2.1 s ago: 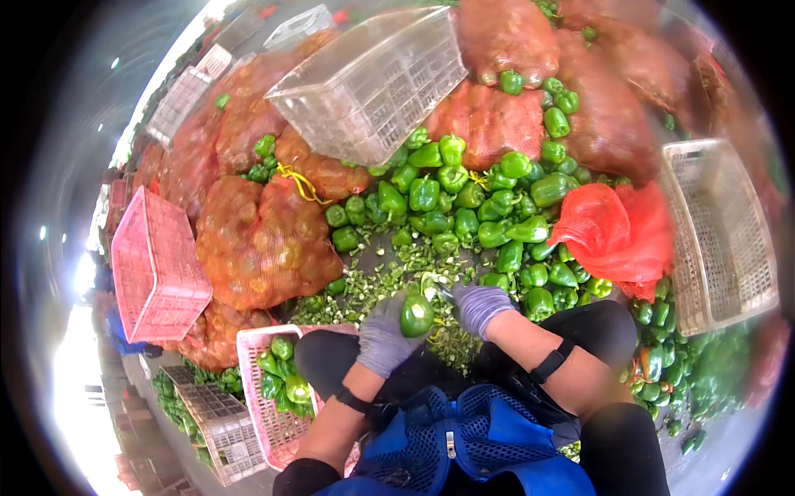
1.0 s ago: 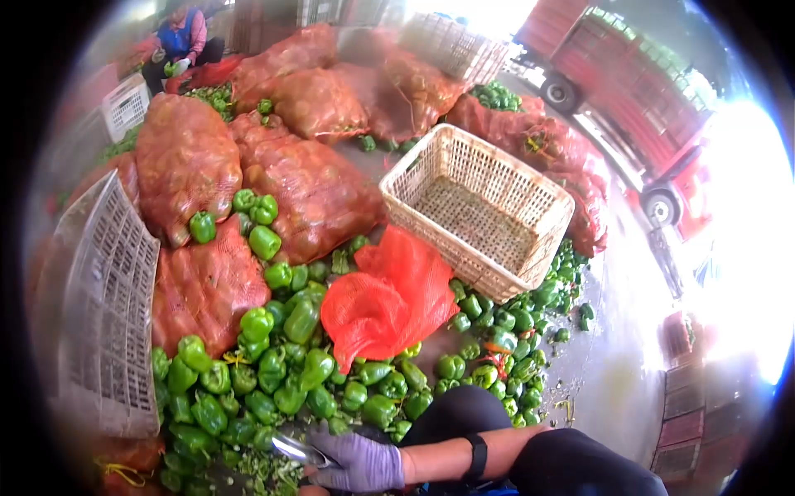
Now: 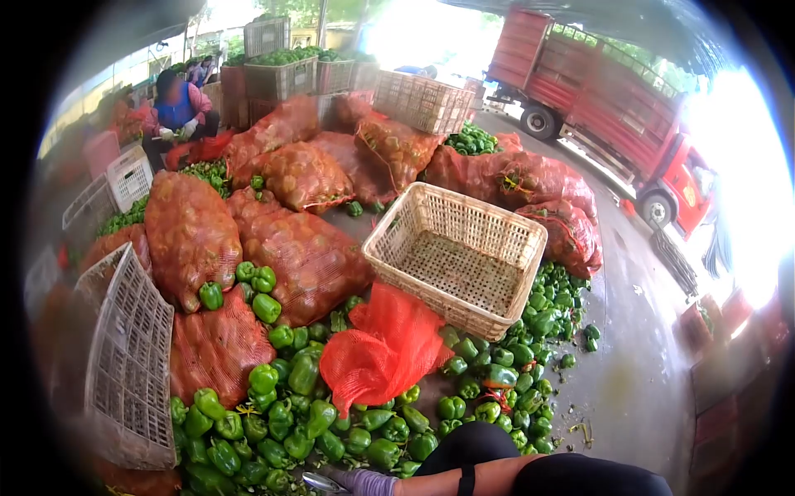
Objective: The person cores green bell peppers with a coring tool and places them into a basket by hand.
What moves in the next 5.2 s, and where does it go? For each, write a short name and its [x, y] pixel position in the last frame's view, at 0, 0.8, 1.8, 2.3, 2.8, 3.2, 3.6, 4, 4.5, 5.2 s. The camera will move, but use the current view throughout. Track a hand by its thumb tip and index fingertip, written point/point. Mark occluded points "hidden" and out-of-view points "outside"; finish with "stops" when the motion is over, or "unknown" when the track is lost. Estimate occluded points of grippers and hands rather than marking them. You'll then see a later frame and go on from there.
metal coring tool with orange end: [325, 484] [322, 473] outside outside outside outside outside outside outside [410, 470]
left hand: [346, 474]/[336, 459] outside/[303, 491] outside outside outside outside outside outside unknown
right hand: outside/[327, 472] [328, 489]/[328, 474] outside outside outside outside outside outside outside [373, 481]/[361, 453]

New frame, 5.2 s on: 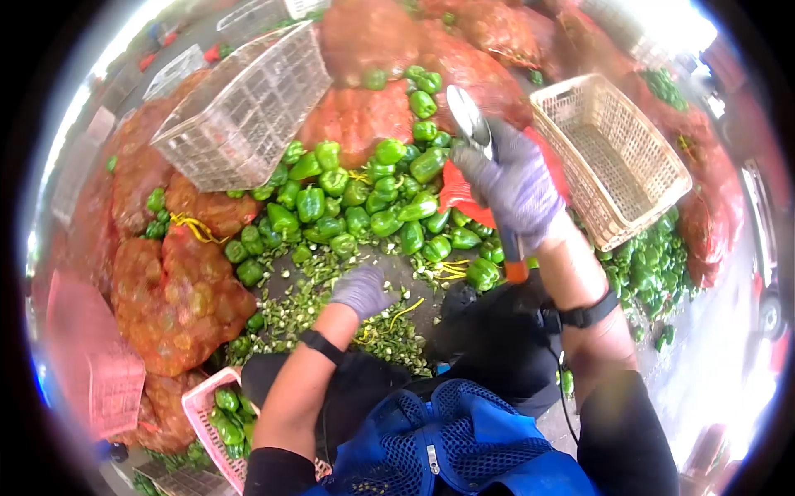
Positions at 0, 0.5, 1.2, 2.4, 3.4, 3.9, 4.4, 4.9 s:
metal coring tool with orange end: [489, 180] [506, 164] [463, 228] [402, 344] [434, 353] [396, 307] [402, 331] [424, 277]
green bell pepper: [436, 249] [437, 236] [427, 204] [379, 347] [377, 335] [372, 328] [383, 340] [220, 403]
left hand: [399, 299]/[381, 266] [445, 262]/[435, 234] [430, 232]/[418, 201] [389, 365]/[373, 317] [386, 349]/[364, 317] [393, 345]/[351, 316] [392, 354]/[370, 319] [243, 408]/[201, 392]
right hand: [454, 155]/[459, 142] [489, 156]/[505, 164] [445, 213]/[444, 204] [407, 362]/[413, 341] [395, 354]/[404, 354] [399, 315]/[400, 306] [413, 348]/[412, 343] [414, 287]/[410, 269]

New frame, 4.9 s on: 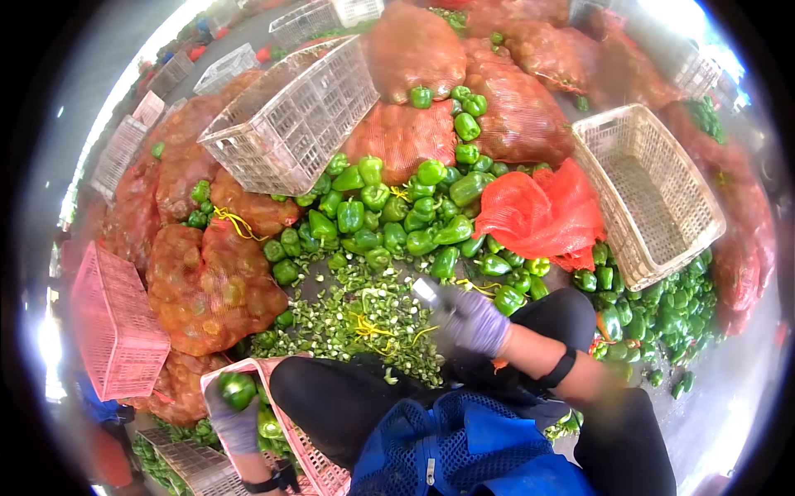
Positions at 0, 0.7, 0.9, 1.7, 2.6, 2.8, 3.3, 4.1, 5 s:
metal coring tool with orange end: [441, 306] [511, 239] [509, 233] [503, 288] [449, 339] [442, 352] [440, 358] [455, 362] [440, 333]
long green bell pepper: [453, 231] [453, 231] [453, 231] [452, 289] [406, 353] [411, 350] [415, 353] [415, 350] [410, 334]
left hand: [258, 397]/[221, 377] [455, 270]/[435, 255] [459, 266]/[441, 250] [441, 265]/[455, 265] [414, 388]/[412, 325] [422, 376]/[411, 324] [420, 368]/[408, 329] [421, 379]/[417, 321] [423, 353]/[400, 314]
right hand: [430, 314]/[429, 296] [502, 230]/[502, 223] [499, 225]/[501, 221] [489, 278]/[488, 254] [457, 363]/[463, 344] [452, 371]/[458, 352] [441, 373]/[443, 358] [438, 373]/[441, 357] [442, 348]/[448, 332]

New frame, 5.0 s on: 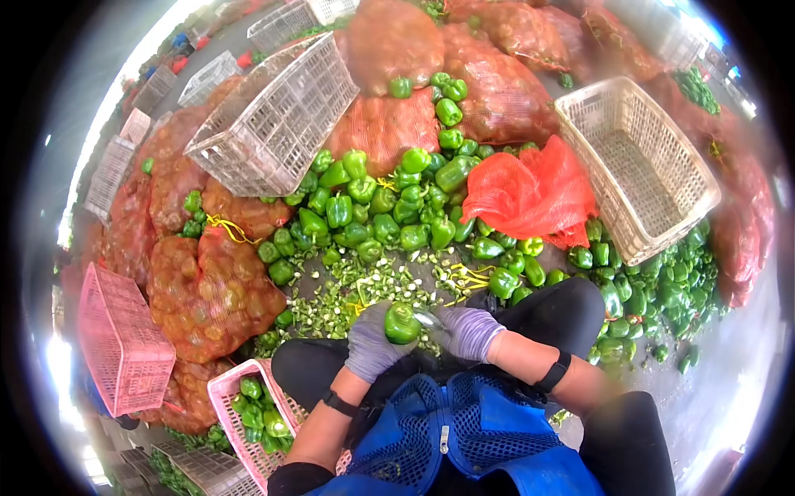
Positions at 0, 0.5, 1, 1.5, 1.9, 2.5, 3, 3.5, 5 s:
metal coring tool with orange end: [430, 320] [462, 363] [436, 310] [490, 265] [508, 258] [483, 224] [492, 224] [493, 233] [424, 332]
long green bell pepper: [401, 322] [408, 330] [396, 330] [245, 370] hidden hidden hidden hidden hidden
large green bell pepper: [452, 174] [452, 174] [452, 174] [452, 174] [452, 174] [458, 166] [444, 155] [441, 236] [402, 328]
left hand: [415, 341]/[388, 303] [409, 345]/[394, 313] [413, 350]/[383, 313] [268, 370]/[232, 361] [250, 339]/[234, 325] [463, 186]/[452, 155] [431, 150]/[441, 146] [399, 215]/[436, 214] [406, 340]/[389, 308]
right hand: [432, 334]/[438, 318] [421, 353]/[427, 349] [423, 317]/[426, 306] [483, 275]/[482, 268] [490, 234]/[490, 224] [468, 225]/[477, 216] [482, 205]/[484, 206] [480, 237]/[479, 218] [437, 348]/[440, 338]

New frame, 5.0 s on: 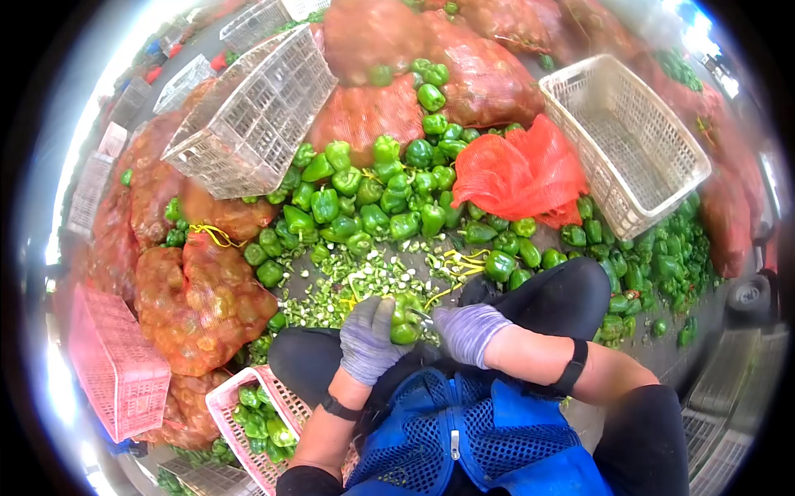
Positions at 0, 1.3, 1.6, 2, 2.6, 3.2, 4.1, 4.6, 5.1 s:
metal coring tool with orange end: [429, 322] [467, 356] [465, 355] [500, 375] [452, 296] [434, 333] [443, 258] [452, 250] [469, 269]
large green bell pepper: [405, 320] [427, 342] [437, 351] [443, 356] [405, 317] [420, 333] [382, 341] [277, 462] [272, 394]
left hand: [410, 332]/[391, 300] [432, 360]/[420, 315] [444, 375]/[444, 324] [451, 375]/[444, 328] [424, 333]/[390, 302] [425, 346]/[412, 312] [357, 343]/[364, 306] [255, 460]/[250, 460] [255, 412]/[239, 422]
right hand: [444, 338]/[445, 327] [449, 374]/[450, 355] [466, 374]/[466, 357] [467, 379]/[468, 367] [429, 293]/[431, 280] [452, 341]/[455, 339] [447, 274]/[445, 254] [429, 249]/[431, 247] [439, 264]/[433, 257]

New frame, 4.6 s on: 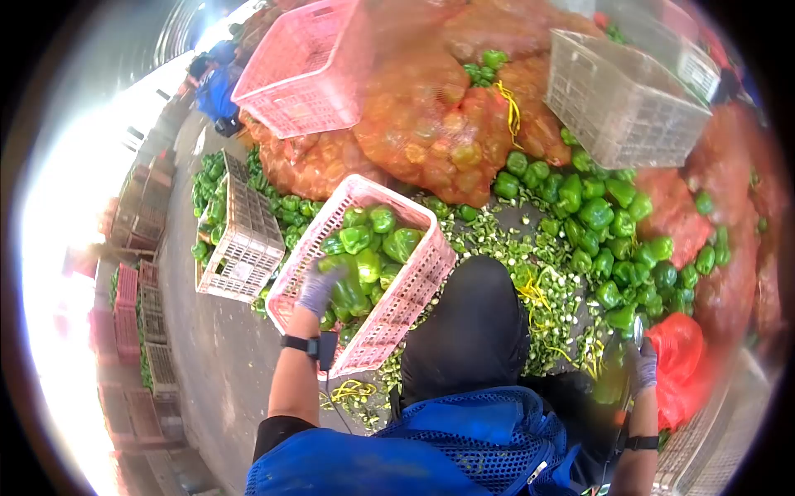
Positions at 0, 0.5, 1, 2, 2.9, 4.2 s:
metal coring tool with orange end: [634, 360] [624, 380] [623, 380] [650, 343] [658, 333] [645, 331]
large green bell pepper: [347, 285] [404, 243] [404, 243] hidden hidden hidden
left hand: [344, 266]/[332, 256] [381, 236]/[354, 222] [391, 245]/[379, 217] [455, 181]/[448, 164] [619, 254]/[629, 247] [596, 182]/[587, 182]
right hand: [629, 341]/[629, 341] [620, 354]/[621, 346] [620, 354]/[626, 354] [653, 320]/[649, 324] [653, 331]/[653, 332] [639, 326]/[646, 313]

